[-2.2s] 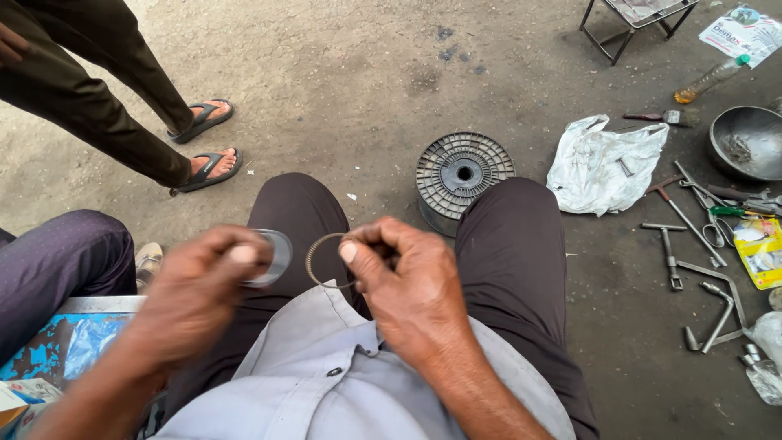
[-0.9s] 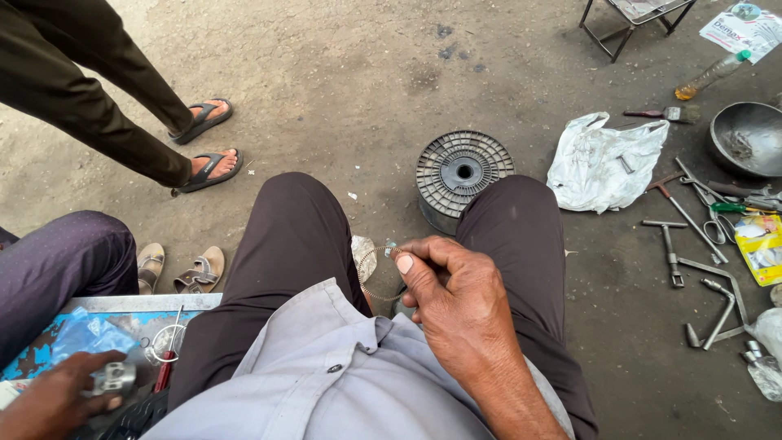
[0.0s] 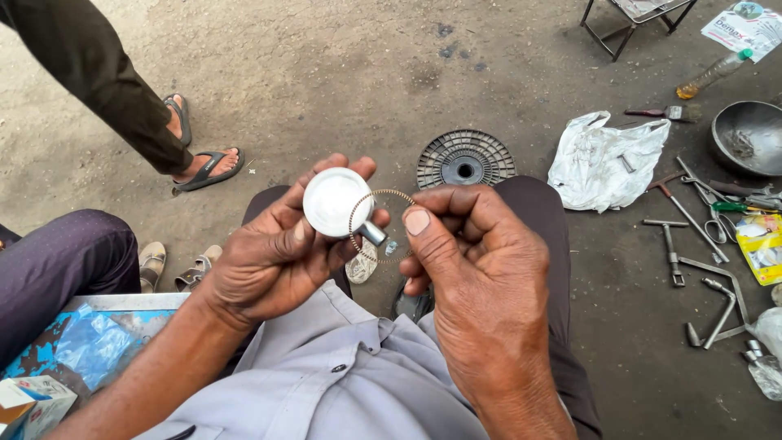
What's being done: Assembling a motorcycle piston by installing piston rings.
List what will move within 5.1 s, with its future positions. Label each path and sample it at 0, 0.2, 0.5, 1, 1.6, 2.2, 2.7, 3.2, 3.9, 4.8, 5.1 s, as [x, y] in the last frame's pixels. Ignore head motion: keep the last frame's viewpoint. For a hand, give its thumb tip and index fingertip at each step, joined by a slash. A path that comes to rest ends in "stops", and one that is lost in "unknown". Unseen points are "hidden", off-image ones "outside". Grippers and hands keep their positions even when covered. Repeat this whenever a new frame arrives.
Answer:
silver piston with wrist pin: [338, 204] [347, 215] [356, 209] [378, 217] [379, 222] [382, 235] [384, 224] [383, 212] [375, 211] [467, 203] [454, 203]
wavy bronze expander ring: [384, 225] [388, 220] [388, 225] [381, 211] [385, 214] [396, 246] [406, 241] hidden hidden hidden hidden
left hand: [307, 224]/[342, 161] [314, 238]/[348, 169] [326, 233]/[358, 171] [341, 219]/[391, 192] [342, 213]/[390, 191] [349, 238]/[387, 188] [352, 229]/[389, 194] [343, 196]/[386, 192] [338, 199]/[381, 188] [72, 270]/[87, 262] [94, 336]/[92, 325]
right hand: [413, 213]/[414, 207] [415, 212]/[416, 206] [414, 216]/[415, 210] [404, 206]/[405, 206] [416, 208]/[418, 195] [417, 223]/[412, 215] [426, 220]/[416, 216] [420, 211]/[406, 216] [377, 227]/[394, 206] [440, 239]/[476, 188] [432, 233]/[467, 184]

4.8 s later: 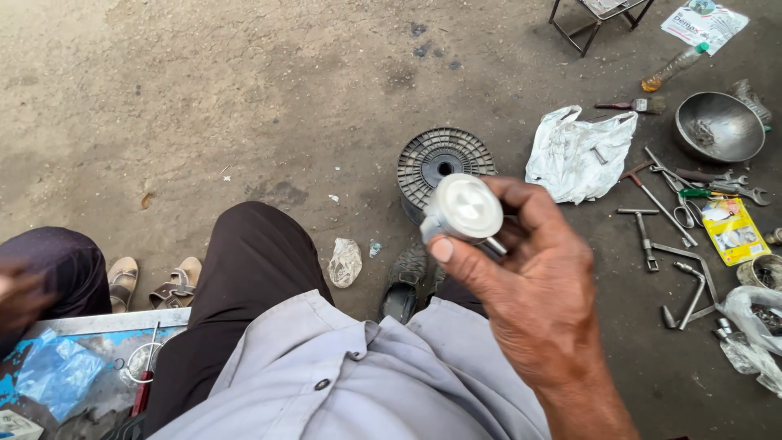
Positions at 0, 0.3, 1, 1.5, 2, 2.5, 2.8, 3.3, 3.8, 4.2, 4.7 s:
silver piston with wrist pin: [463, 211] [449, 212] [422, 235] [388, 242] [365, 238] [349, 257] [344, 262] [354, 267] [355, 268] [337, 267] [314, 256]
single thin steel piston ring: hidden hidden hidden hidden [225, 229] [137, 320] [110, 349] [86, 365] [83, 364] hidden hidden
left hand: [39, 291]/[55, 280] [67, 358]/[64, 346] [160, 361]/[167, 328] [119, 342]/[101, 343] [190, 217]/[198, 213] [68, 327]/[81, 318] [94, 355]/[93, 340] [91, 363]/[88, 376] [74, 377]/[67, 387] [93, 298]/[60, 285] [278, 208]/[327, 212]
right hand: [437, 249]/[470, 193] [428, 243]/[461, 190] [402, 266]/[429, 206] [370, 274]/[395, 221] [346, 276]/[369, 214] [330, 292]/[357, 233] [321, 301]/[347, 242] [334, 302]/[353, 245] [336, 306]/[355, 249] [322, 306]/[344, 246] [296, 300]/[321, 237]

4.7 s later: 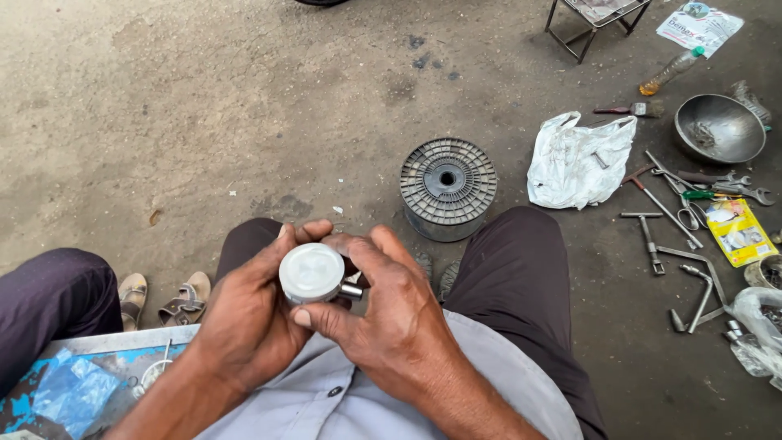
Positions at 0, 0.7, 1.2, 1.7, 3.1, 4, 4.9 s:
silver piston with wrist pin: [312, 275] [295, 280] [312, 262] [322, 264] [350, 245] [338, 228] [342, 223]
single thin steel piston ring: hidden [348, 253] [368, 231] [371, 227] [347, 234] [338, 227] [342, 220]
left hand: [276, 228]/[324, 231] [277, 217]/[325, 230] [275, 207]/[326, 232] [277, 232]/[324, 234] [315, 242]/[347, 208] [305, 232]/[332, 199] [297, 217]/[330, 193]
right hand: [294, 321]/[318, 257] [363, 237]/[355, 241] [386, 209]/[386, 207] [396, 204]/[398, 197] [371, 226]/[372, 222] [345, 253]/[361, 214] [356, 255]/[364, 205]

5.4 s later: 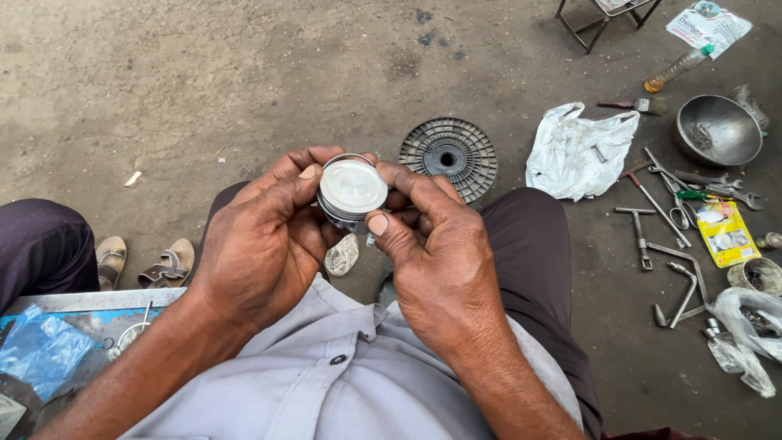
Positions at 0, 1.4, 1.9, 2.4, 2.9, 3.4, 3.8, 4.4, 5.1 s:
silver piston with wrist pin: [352, 193] [351, 190] [350, 192] [343, 179] [345, 193] [351, 178] [351, 172] stops
left hand: [301, 168]/[340, 155] [304, 155]/[348, 160] [299, 152]/[351, 168] [333, 201]/[336, 154] [353, 221]/[327, 162] [363, 209]/[323, 165] [345, 187]/[332, 150] [314, 171]/[347, 160] [309, 177]/[343, 139]
right hand: [369, 219]/[373, 171] [367, 204]/[373, 175] [375, 199]/[383, 176] [375, 203]/[378, 181] [374, 217]/[367, 205] [381, 211]/[379, 201] [380, 206]/[385, 188] [372, 193]/[376, 166] [364, 185]/[382, 141]

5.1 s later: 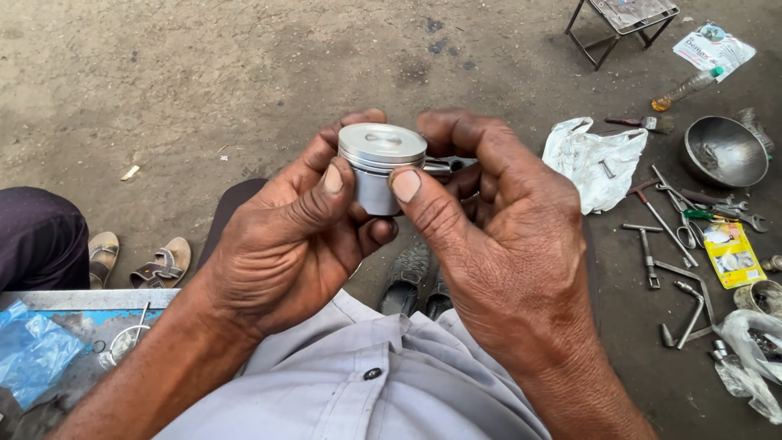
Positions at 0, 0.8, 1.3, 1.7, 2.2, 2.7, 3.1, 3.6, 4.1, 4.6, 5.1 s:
silver piston with wrist pin: [381, 165] [400, 185] [395, 196] [379, 210] [367, 230] [366, 225] [365, 229] [365, 235] [371, 221] [365, 217] [377, 216]
left hand: [334, 172]/[371, 129] [352, 180]/[394, 152] [365, 216]/[398, 157] [348, 242]/[397, 162] [364, 222]/[384, 187] [343, 251]/[375, 189] [349, 251]/[373, 193] [343, 247]/[366, 205] [337, 246]/[373, 174] [329, 240]/[373, 171] [360, 242]/[392, 175]
right hand: [402, 184]/[421, 133] [388, 225]/[434, 164] [387, 243]/[442, 161] [385, 257]/[436, 160] [370, 273]/[407, 173] [378, 267]/[410, 166] [376, 277]/[391, 194] [370, 284]/[382, 201] [373, 262]/[380, 195] [360, 267]/[369, 194] [368, 269]/[391, 201]

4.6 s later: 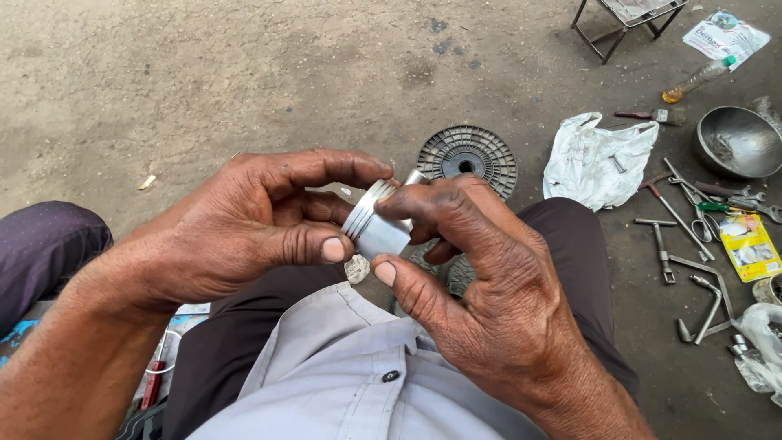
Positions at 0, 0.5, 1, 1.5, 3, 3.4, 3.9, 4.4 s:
silver piston with wrist pin: [376, 222] [389, 222] [386, 219] [395, 238] [415, 237] [402, 209] [384, 203] [386, 211]
left hand: [342, 247]/[383, 176] [372, 248]/[402, 179] [360, 232]/[380, 164] [364, 227]/[392, 184] [373, 217]/[394, 211] [372, 209]/[376, 195] [371, 220]/[386, 173] [380, 227]/[387, 173]
right hand: [373, 273]/[380, 201] [381, 275]/[402, 206] [398, 251]/[428, 181] [421, 237]/[444, 245] [412, 272]/[403, 210] [423, 229]/[436, 182] [413, 216]/[417, 196] [414, 217]/[408, 198]

